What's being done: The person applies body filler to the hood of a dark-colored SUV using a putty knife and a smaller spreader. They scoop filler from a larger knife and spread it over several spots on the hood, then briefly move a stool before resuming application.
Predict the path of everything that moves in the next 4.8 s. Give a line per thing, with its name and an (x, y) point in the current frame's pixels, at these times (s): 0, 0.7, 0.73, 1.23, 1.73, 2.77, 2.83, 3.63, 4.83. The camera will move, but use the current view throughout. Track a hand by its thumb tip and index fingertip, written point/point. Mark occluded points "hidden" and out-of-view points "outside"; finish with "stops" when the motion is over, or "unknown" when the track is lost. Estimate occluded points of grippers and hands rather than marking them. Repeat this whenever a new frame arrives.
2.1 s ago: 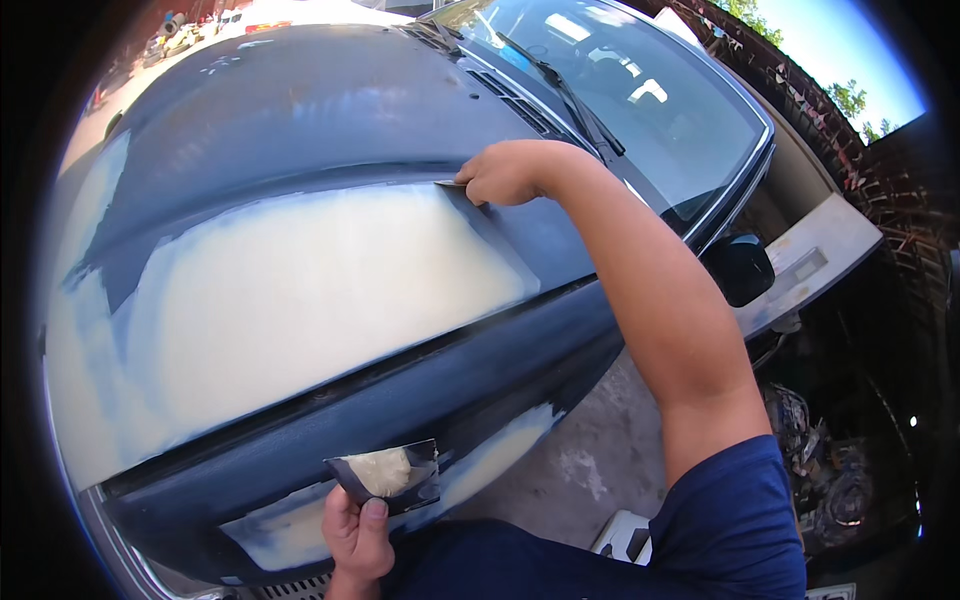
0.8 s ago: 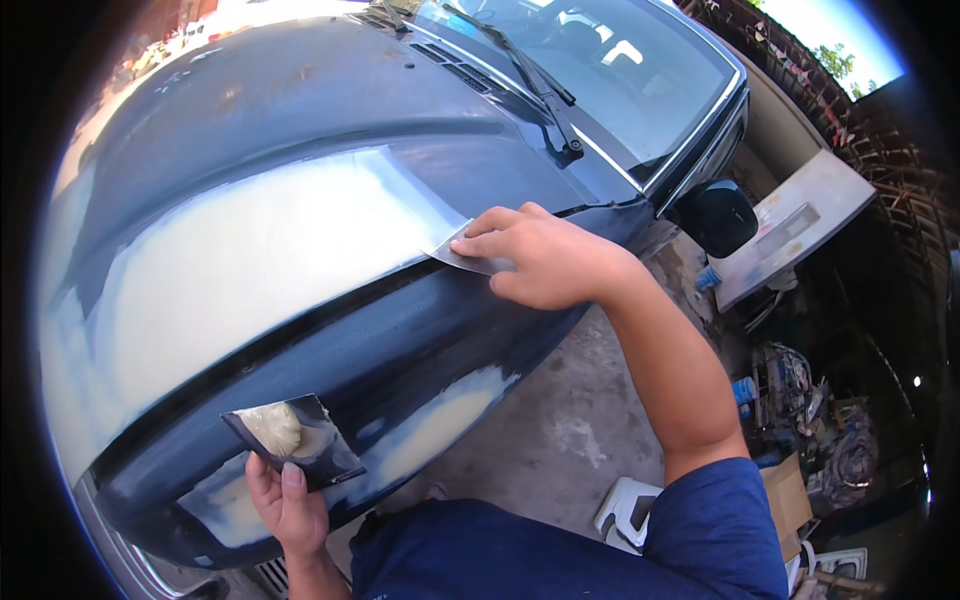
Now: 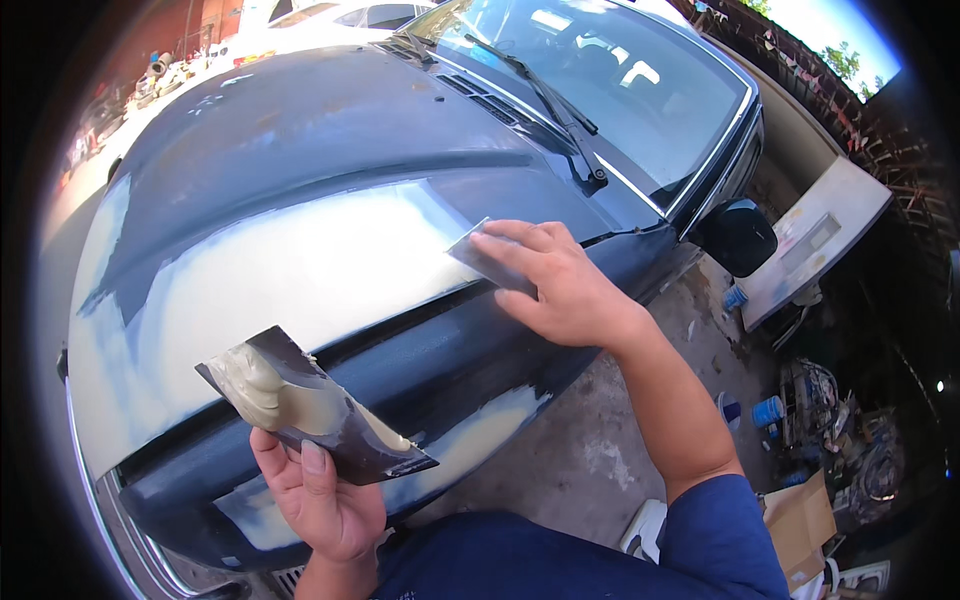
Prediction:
metal putty blade with filler: (312, 408) (343, 457) (342, 457) (333, 449) (357, 401) (349, 340) (346, 340) (331, 450) (316, 445)
dark metal spreader: (489, 255) (414, 208) (418, 214) (482, 283) (496, 374) (421, 363) (420, 366) (406, 182) (459, 278)
left hand: (310, 450)/(272, 394) (337, 483)/(315, 442) (337, 483)/(313, 442) (329, 478)/(301, 432) (347, 436)/(323, 389) (385, 420)/(340, 357) (386, 424)/(340, 360) (334, 488)/(306, 448) (325, 492)/(289, 440)
right hand: (512, 291)/(479, 241) (445, 217)/(427, 205) (451, 223)/(430, 211) (523, 304)/(483, 278) (523, 425)/(480, 371) (455, 424)/(423, 385) (455, 424)/(421, 387) (423, 192)/(424, 181) (489, 294)/(471, 270)

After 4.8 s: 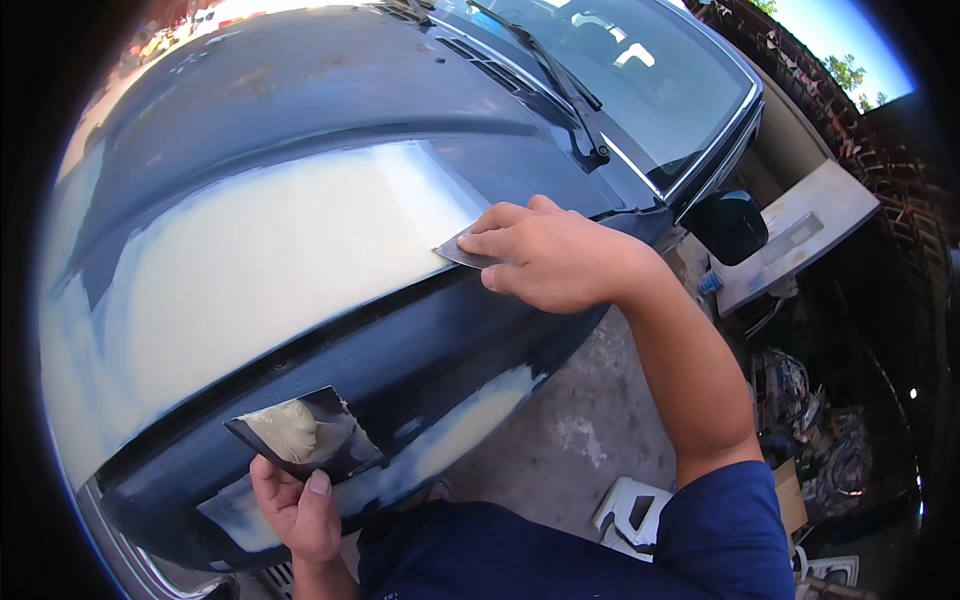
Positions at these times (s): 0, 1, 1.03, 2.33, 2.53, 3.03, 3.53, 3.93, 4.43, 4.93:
metal putty blade with filler: (306, 436) (343, 386) (335, 389) (288, 445) (286, 445) (280, 434) (289, 412) (279, 400) (297, 444) (299, 438)
dark metal spreader: (465, 250) (462, 392) (462, 380) (416, 142) (420, 156) (492, 230) (536, 258) (463, 304) (403, 138) (434, 225)
left hand: (318, 488)/(275, 432) (340, 450)/(302, 372) (332, 453)/(293, 374) (299, 490)/(251, 419) (297, 489)/(250, 421) (288, 481)/(239, 413) (303, 467)/(257, 395) (295, 474)/(235, 383) (307, 494)/(265, 429) (305, 488)/(267, 419)
right hand: (500, 270)/(477, 243) (492, 447)/(450, 424) (491, 434)/(448, 409) (443, 150)/(435, 144) (443, 166)/(430, 158) (527, 248)/(497, 226) (566, 297)/(530, 254) (492, 346)/(453, 299) (421, 153)/(412, 139) (468, 242)/(445, 218)

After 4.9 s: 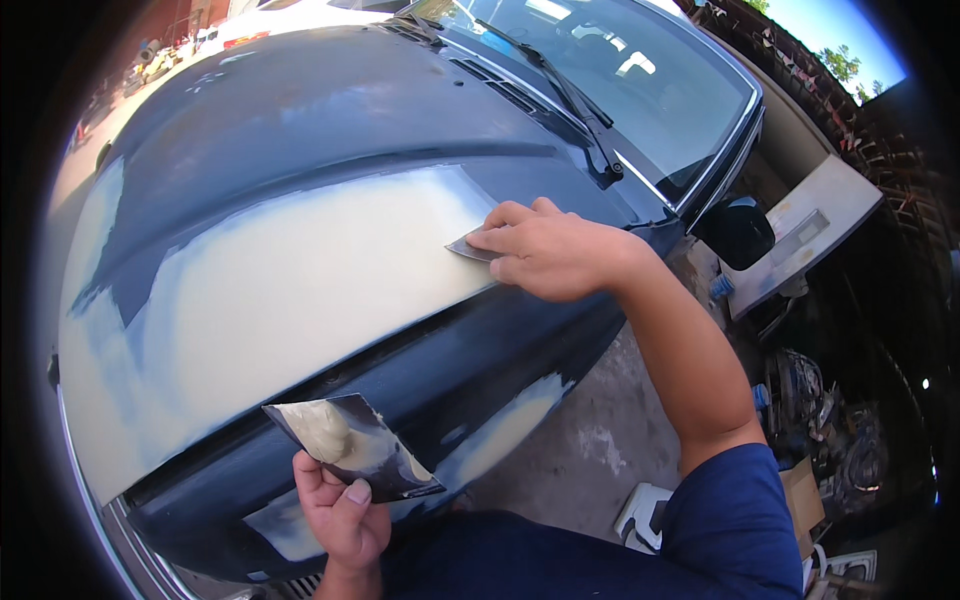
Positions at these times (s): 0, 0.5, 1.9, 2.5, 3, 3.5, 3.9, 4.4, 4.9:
metal putty blade with filler: (353, 447) (349, 436) (333, 431) (365, 466) (516, 553) (591, 590) outside outside outside
dark metal spreader: (474, 246) (539, 292) (536, 301) (502, 452) (630, 507) (618, 537) (590, 599) (654, 584) (604, 567)
left hand: (360, 493)/(320, 430) (353, 485)/(312, 418) (334, 482)/(296, 411) (371, 519)/(335, 448) (512, 593)/(485, 539) outside/(569, 584) outside outside outside
right hand: (507, 261)/(482, 239) (563, 323)/(537, 288) (539, 331)/(542, 288) (521, 510)/(502, 448) (651, 514)/(614, 491) (627, 540)/(610, 525) (601, 597)/(591, 580) (658, 589)/(665, 575) (613, 572)/(608, 562)

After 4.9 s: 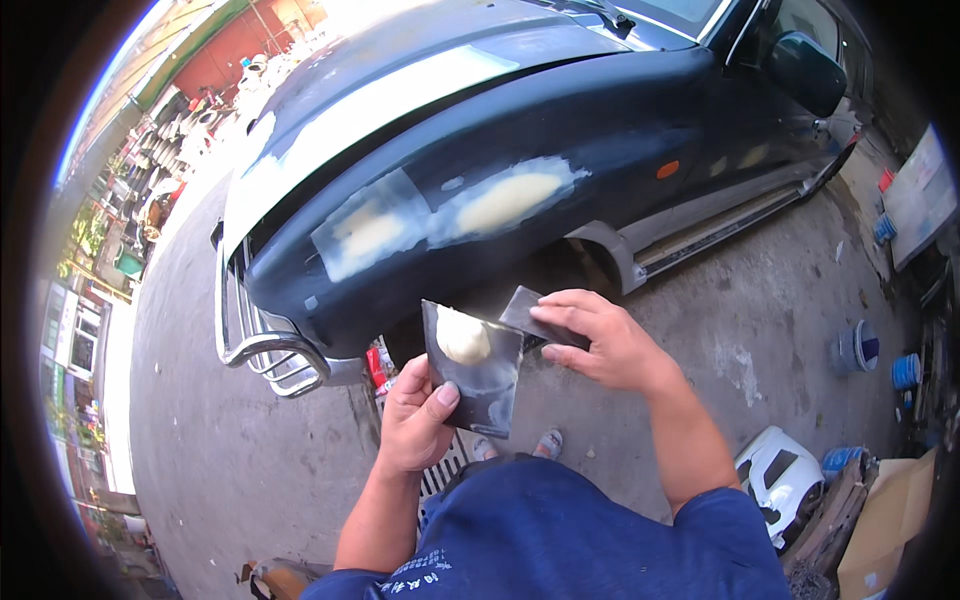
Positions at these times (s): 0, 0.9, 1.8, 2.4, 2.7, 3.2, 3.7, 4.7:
metal putty blade with filler: (473, 367) (380, 463) (734, 438) (805, 314) (825, 288) (853, 248) (872, 213) (892, 190)
dark metal spreader: (540, 318) (467, 479) (756, 426) (845, 303) (853, 283) (877, 270) (878, 247) (894, 220)
left hand: (446, 391)/(448, 350) (371, 474)/(373, 448) (734, 437)/(747, 400) (800, 304)/(806, 293) (821, 280)/(824, 276) (854, 249)/(848, 240) (874, 214)/(868, 206) (893, 188)/(889, 185)
right hand: (562, 344)/(542, 309) (473, 479)/(459, 455) (768, 427)/(767, 410) (849, 334)/(852, 314) (858, 311)/(857, 291) (877, 279)/(880, 267) (879, 254)/(879, 246) (896, 226)/(895, 221)

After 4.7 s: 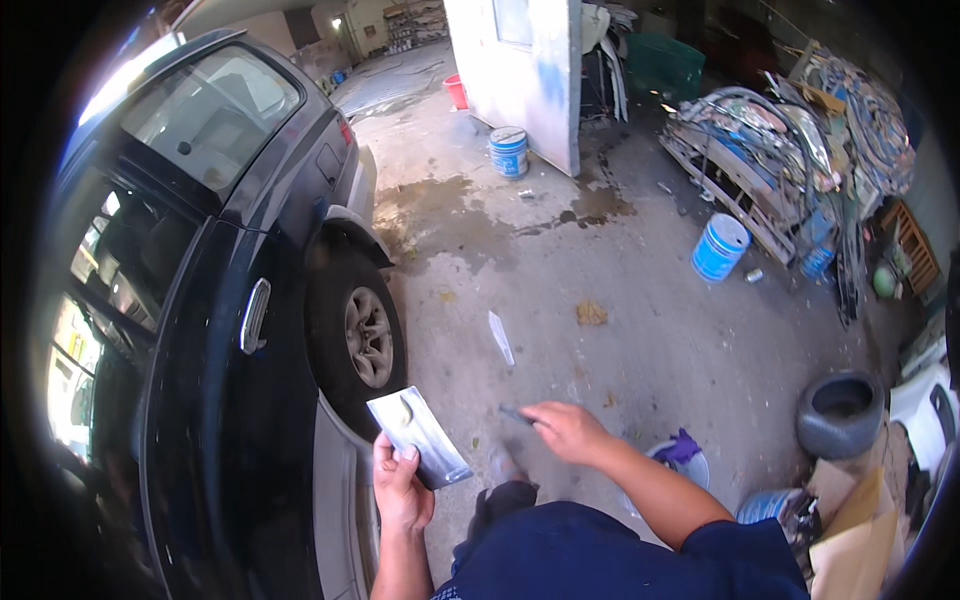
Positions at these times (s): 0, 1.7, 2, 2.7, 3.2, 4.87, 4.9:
metal putty blade with filler: (420, 438) (406, 104) (402, 96) (383, 78) (363, 78) (322, 66) (324, 65)
dark metal spreader: (519, 415) (532, 162) (514, 144) (458, 104) (433, 88) (372, 73) (372, 72)
left hand: (414, 447)/(400, 422) (403, 104)/(402, 104) (401, 96)/(399, 96) (383, 79)/(381, 80) (362, 78)/(360, 80) (321, 66)/(321, 66) (321, 66)/(321, 66)
right hand: (539, 428)/(526, 411) (533, 158)/(534, 159) (516, 140)/(517, 142) (465, 96)/(466, 99) (431, 87)/(432, 88) (372, 72)/(374, 73) (372, 71)/(373, 71)

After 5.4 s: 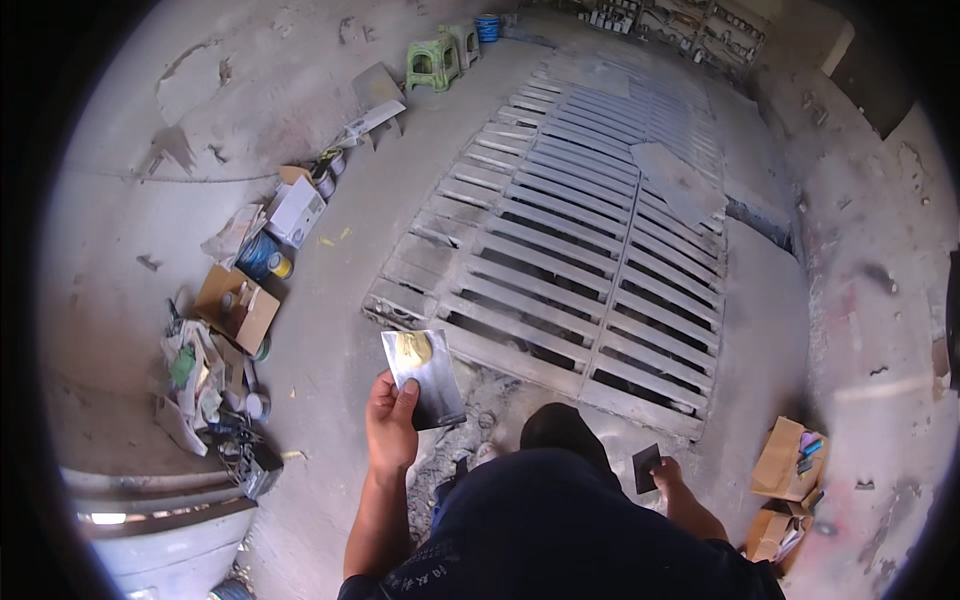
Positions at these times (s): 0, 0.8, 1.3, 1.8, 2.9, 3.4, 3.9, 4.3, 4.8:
metal putty blade with filler: (423, 378) (452, 103) (454, 43) (411, 34) (396, 22) (419, 16) (445, 18) (464, 37) (477, 38)
dark metal spreader: (646, 468) (494, 107) (450, 40) (417, 32) (402, 26) (417, 21) (438, 21) (452, 39) (482, 37)
worn green plastic stool: (430, 63) (430, 63) (430, 63) (430, 63) (430, 63) (438, 53) (452, 36) (427, 38) (357, 63)
left hand: (410, 388)/(410, 373) (438, 103)/(444, 101) (443, 42)/(449, 42) (408, 33)/(410, 34) (399, 18)/(397, 23) (418, 14)/(414, 19) (447, 15)/(441, 21) (469, 35)/(463, 40) (482, 35)/(478, 40)
right hand: (647, 470)/(652, 461) (502, 102)/(502, 101) (461, 43)/(458, 45) (456, 33)/(456, 35) (464, 52)/(461, 55) (456, 39)/(451, 44) (449, 18)/(449, 24) (426, 12)/(425, 19) (365, 16)/(361, 27)

